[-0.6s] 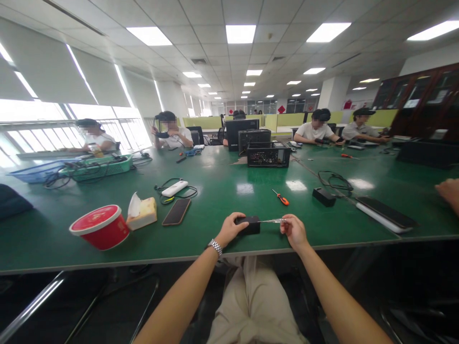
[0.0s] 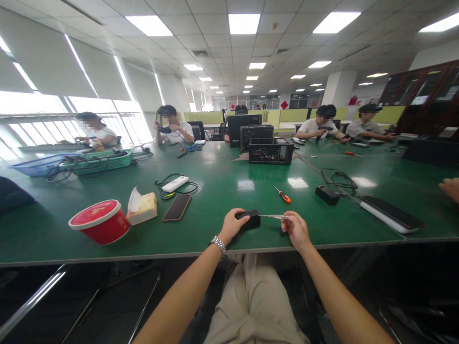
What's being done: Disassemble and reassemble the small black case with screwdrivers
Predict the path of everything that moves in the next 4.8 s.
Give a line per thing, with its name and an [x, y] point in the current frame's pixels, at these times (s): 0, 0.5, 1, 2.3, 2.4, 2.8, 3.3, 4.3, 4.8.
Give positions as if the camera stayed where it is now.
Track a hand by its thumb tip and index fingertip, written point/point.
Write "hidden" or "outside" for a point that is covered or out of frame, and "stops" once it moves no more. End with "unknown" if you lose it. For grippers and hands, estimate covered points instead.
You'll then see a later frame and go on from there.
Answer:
small black case: [248, 220] [252, 218] [256, 215] [254, 214] [254, 210] [255, 212] [256, 212] [344, 214] [353, 210]
clear-handled tester screwdriver: [275, 217] [275, 223] [274, 227] [266, 220] [263, 226] [270, 225] [277, 224] [291, 223] [291, 223]
left hand: [248, 217]/[245, 213] [252, 220]/[248, 214] [257, 217]/[253, 210] [253, 220]/[248, 205] [254, 219]/[250, 203] [256, 215]/[255, 207] [254, 215]/[254, 207] [237, 233]/[235, 219] unknown
right hand: [288, 212]/[285, 215] [276, 225]/[277, 223] [276, 231]/[271, 225] [268, 226]/[263, 219] [266, 230]/[263, 219] [276, 230]/[271, 227] [270, 216]/[266, 201] [349, 204]/[354, 207] [350, 209]/[357, 209]

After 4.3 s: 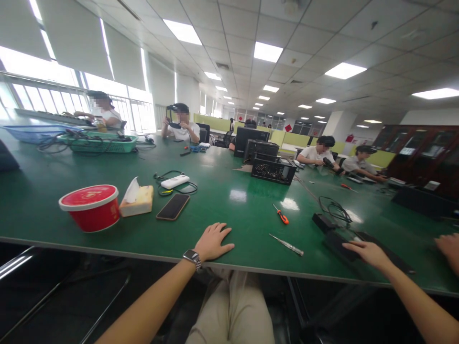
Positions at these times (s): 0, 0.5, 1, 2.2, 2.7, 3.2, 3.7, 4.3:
small black case: [340, 246] [348, 243] hidden [350, 247] stops
small black case: [324, 224] [324, 224] [324, 222] [250, 232] stops
orange-handled screwdriver: [282, 215] [282, 215] [282, 215] [283, 218] [280, 216] [283, 218] [300, 211] [280, 207]
right hand: [346, 237]/[350, 240] [345, 241]/[352, 243] [326, 223]/[334, 221] [287, 220]/[290, 218] [283, 219]/[286, 222] [287, 219]/[288, 221] [308, 213]/[305, 213] [285, 202]/[286, 199]

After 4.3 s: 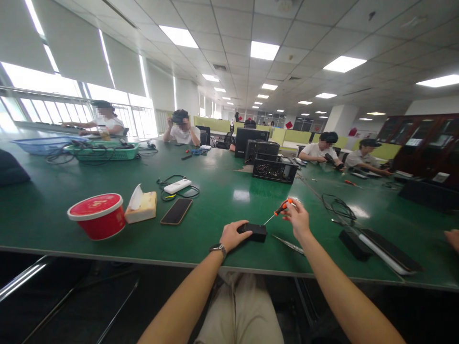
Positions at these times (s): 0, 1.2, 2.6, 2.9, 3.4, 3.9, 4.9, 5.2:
small black case: [253, 232] [253, 232] [253, 212] stops
orange-handled screwdriver: [281, 208] [271, 206] [266, 190] [265, 188] [266, 188] [268, 189] [264, 191] [264, 192]
left hand: [251, 232]/[248, 223] [251, 235]/[248, 227] [252, 217]/[249, 209] [251, 216]/[250, 210] stops
right hand: [286, 203]/[288, 199] [273, 201]/[271, 197] [267, 188]/[267, 187] [268, 186]/[263, 183] [269, 186]/[266, 181] [269, 186]/[270, 187] [268, 186]/[267, 189] [267, 187]/[267, 191]

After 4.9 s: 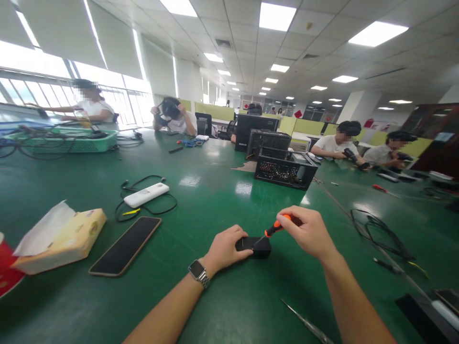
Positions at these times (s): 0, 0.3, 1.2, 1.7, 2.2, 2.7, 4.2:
small black case: [254, 247] [254, 247] [254, 247] [254, 248] [255, 246] [237, 231] [248, 237]
clear-handled tester screwdriver: [311, 326] [311, 326] [311, 326] [311, 326] [311, 326] [303, 321] [270, 247]
orange-handled screwdriver: [273, 228] [272, 230] [272, 233] [274, 233] [286, 238] stops
left hand: [251, 253]/[249, 240] [251, 253]/[248, 241] [251, 254]/[249, 241] [251, 253]/[249, 240] [252, 250]/[249, 240] [236, 229]/[228, 229] [247, 240]/[239, 235]
right hand: [279, 217]/[278, 222] [278, 219]/[277, 225] [277, 226]/[273, 218] [283, 221]/[280, 221] [290, 245]/[295, 247] [294, 307]/[299, 308] [275, 255]/[267, 256]

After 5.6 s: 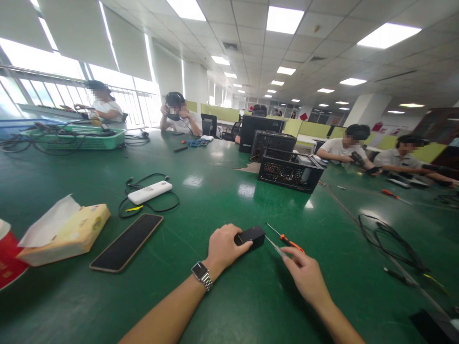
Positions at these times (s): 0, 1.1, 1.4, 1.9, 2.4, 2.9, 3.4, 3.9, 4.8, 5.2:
small black case: [250, 239] [254, 239] [253, 238] [253, 240] [254, 240] [253, 239] [263, 249] [274, 265] [361, 250] [360, 251]
clear-handled tester screwdriver: [278, 250] [268, 257] [265, 260] [268, 275] [267, 274] [267, 274] [271, 275] stops
left hand: [249, 241]/[241, 236] [254, 248]/[246, 236] [252, 245]/[246, 236] [254, 247]/[246, 238] [255, 247]/[245, 239] [254, 249]/[245, 238] [259, 261]/[256, 244] [274, 279]/[269, 256] [261, 259]/[261, 247] [260, 259]/[260, 250]
right hand: [285, 257]/[280, 252] [273, 268]/[268, 260] [272, 273]/[271, 276] [286, 281]/[278, 279] [281, 277]/[275, 273] [278, 276]/[275, 273] [282, 264]/[286, 237] [282, 273]/[271, 254] [359, 243]/[373, 246] [361, 245]/[372, 245]

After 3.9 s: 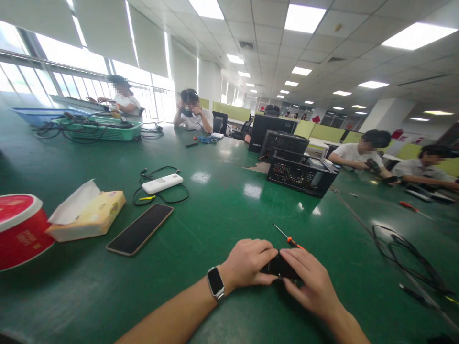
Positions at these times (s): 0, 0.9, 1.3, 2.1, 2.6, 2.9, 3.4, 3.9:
small black case: [281, 266] [372, 261] [372, 262] [374, 264] stops
left hand: [281, 280]/[276, 257] [268, 258]/[268, 246] [267, 258]/[267, 249] [266, 257]/[265, 248] [267, 257]/[264, 248] [267, 257]/[265, 248] [268, 262]/[271, 240] [262, 255]/[266, 239]
right hand: [289, 275]/[279, 254] [371, 253]/[386, 258] [373, 255]/[385, 257] unknown

